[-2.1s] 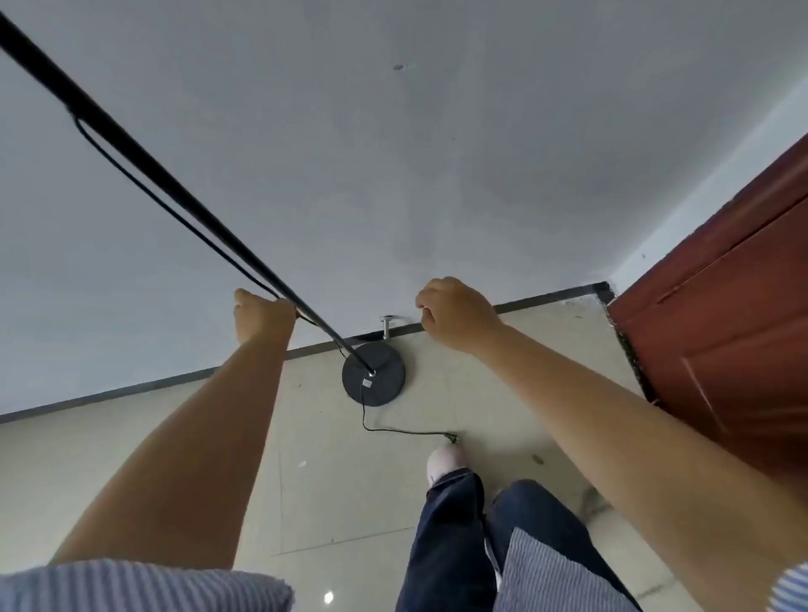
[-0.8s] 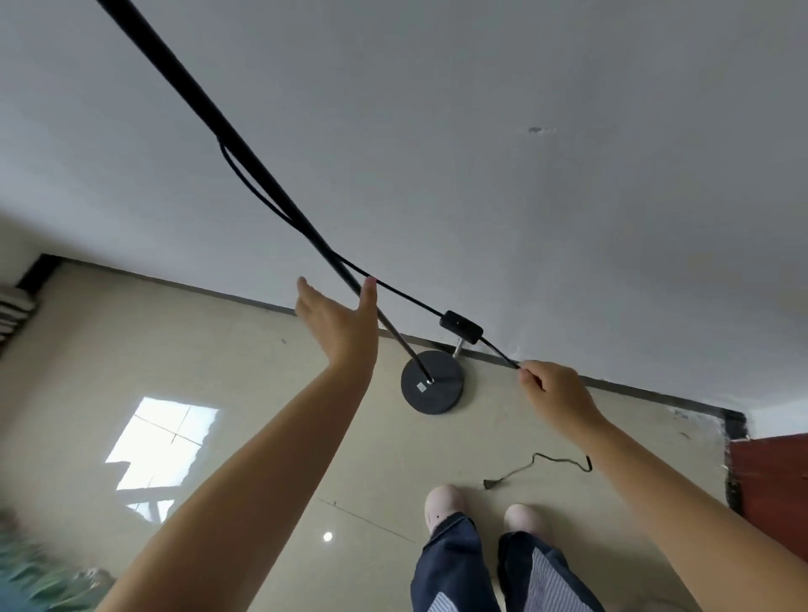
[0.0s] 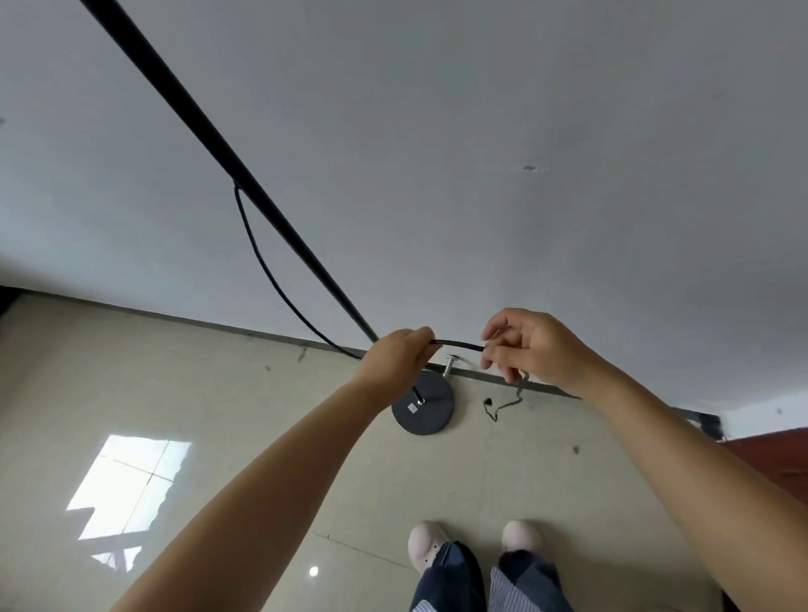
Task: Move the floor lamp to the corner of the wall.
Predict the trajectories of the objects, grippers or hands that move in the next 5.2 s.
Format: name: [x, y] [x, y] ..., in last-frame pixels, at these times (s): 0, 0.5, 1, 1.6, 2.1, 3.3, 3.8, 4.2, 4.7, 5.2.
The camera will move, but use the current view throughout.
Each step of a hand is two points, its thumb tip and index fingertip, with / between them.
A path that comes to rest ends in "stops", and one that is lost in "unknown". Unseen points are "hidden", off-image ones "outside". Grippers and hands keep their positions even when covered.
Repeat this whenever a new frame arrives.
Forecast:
black floor lamp: [288, 233] [288, 233] [288, 233] [261, 242] [127, 281] outside outside outside outside outside
black power cord with switch: [461, 344] [494, 268] [474, 363] [370, 342] [267, 361] outside outside outside outside outside
left hand: [432, 339]/[425, 354] [394, 361]/[385, 372] [301, 235]/[261, 227] [198, 171]/[213, 180] [38, 229]/[51, 236] outside outside outside outside outside
right hand: [482, 353]/[484, 350] [580, 340]/[565, 352] [491, 265]/[510, 287] [327, 301]/[317, 293] [226, 331]/[235, 335] outside outside outside outside outside

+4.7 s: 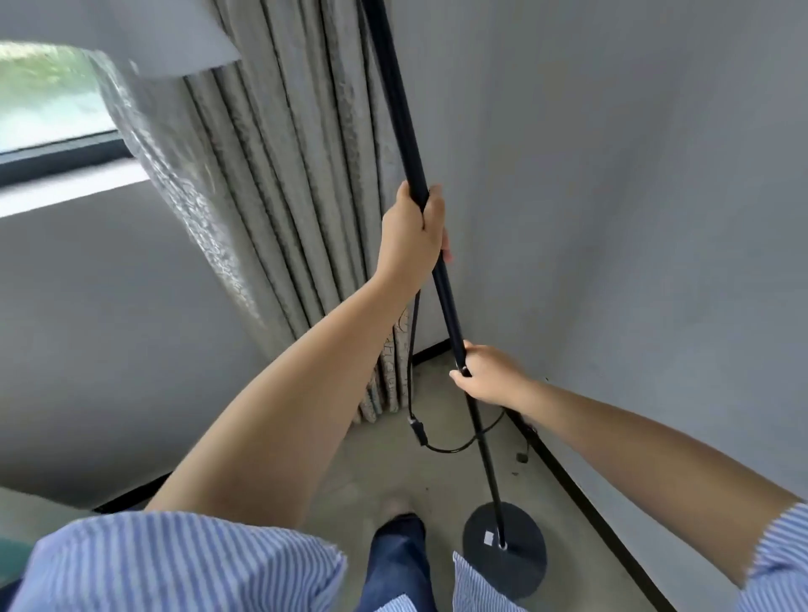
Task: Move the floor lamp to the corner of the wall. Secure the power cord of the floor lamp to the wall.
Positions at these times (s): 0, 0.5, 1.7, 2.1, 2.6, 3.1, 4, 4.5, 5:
black floor lamp: [443, 284] [425, 197] [447, 177] [463, 178] [460, 208] stops
black power cord with switch: [454, 450] [428, 305] [441, 260] [454, 271] [481, 334] [495, 426] [528, 373] [534, 334] [513, 334]
left hand: [428, 182]/[438, 204] [420, 115]/[419, 125] [452, 110]/[442, 112] [463, 140]/[456, 132] [455, 286]/[450, 284] [457, 358]/[452, 344] [502, 345]/[492, 345] [513, 325]/[504, 327] [495, 321]/[498, 321]
right hand: [451, 368]/[458, 355] [425, 253]/[430, 249] [442, 219]/[446, 216] [487, 241]/[481, 247] [500, 340]/[492, 348] [537, 515]/[521, 495] [556, 410]/[541, 403] [553, 334]/[545, 339] [519, 338]/[520, 347]

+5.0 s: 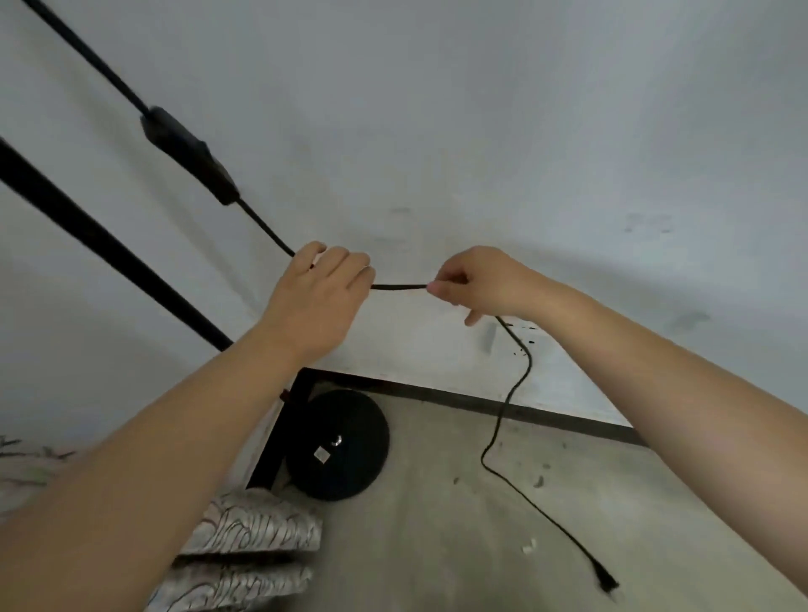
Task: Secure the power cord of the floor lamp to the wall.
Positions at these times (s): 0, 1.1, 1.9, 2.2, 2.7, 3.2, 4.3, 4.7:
black power cord with switch: [401, 286] [407, 235] [491, 296] [551, 302] [627, 248] [642, 220] [661, 226] [640, 220]
left hand: [343, 289]/[348, 285] [351, 244]/[358, 250] [450, 270]/[450, 275] [521, 293]/[499, 296] [568, 235]/[577, 222] [585, 232]/[591, 217] [675, 303]/[686, 313] [677, 304]/[653, 321]
right hand: [423, 282]/[438, 302] [443, 211]/[445, 213] [521, 315]/[504, 319] [596, 320]/[582, 336] [697, 240]/[694, 247] [698, 183]/[700, 192] [730, 353]/[739, 369] [713, 361]/[696, 361]

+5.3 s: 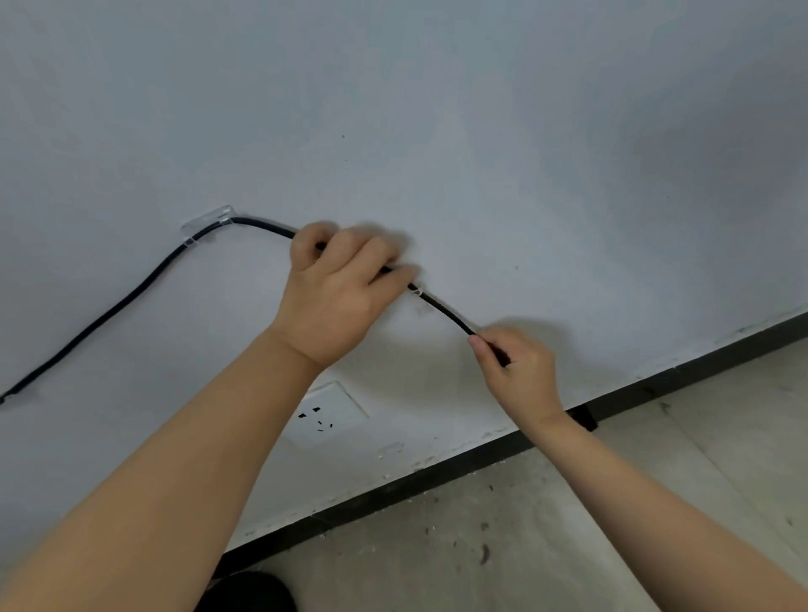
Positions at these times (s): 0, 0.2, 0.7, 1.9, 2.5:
black power cord with switch: [265, 225] [270, 222] [407, 253] [422, 390] [435, 380]
left hand: [375, 250]/[396, 263] [373, 271]/[366, 275] [301, 446]/[318, 443] [359, 497]/[369, 508] [366, 479]/[373, 481]
right hand: [470, 338]/[469, 346] [450, 344]/[454, 361] [420, 388]/[416, 395] [395, 442]/[390, 447] [413, 433]/[402, 440]

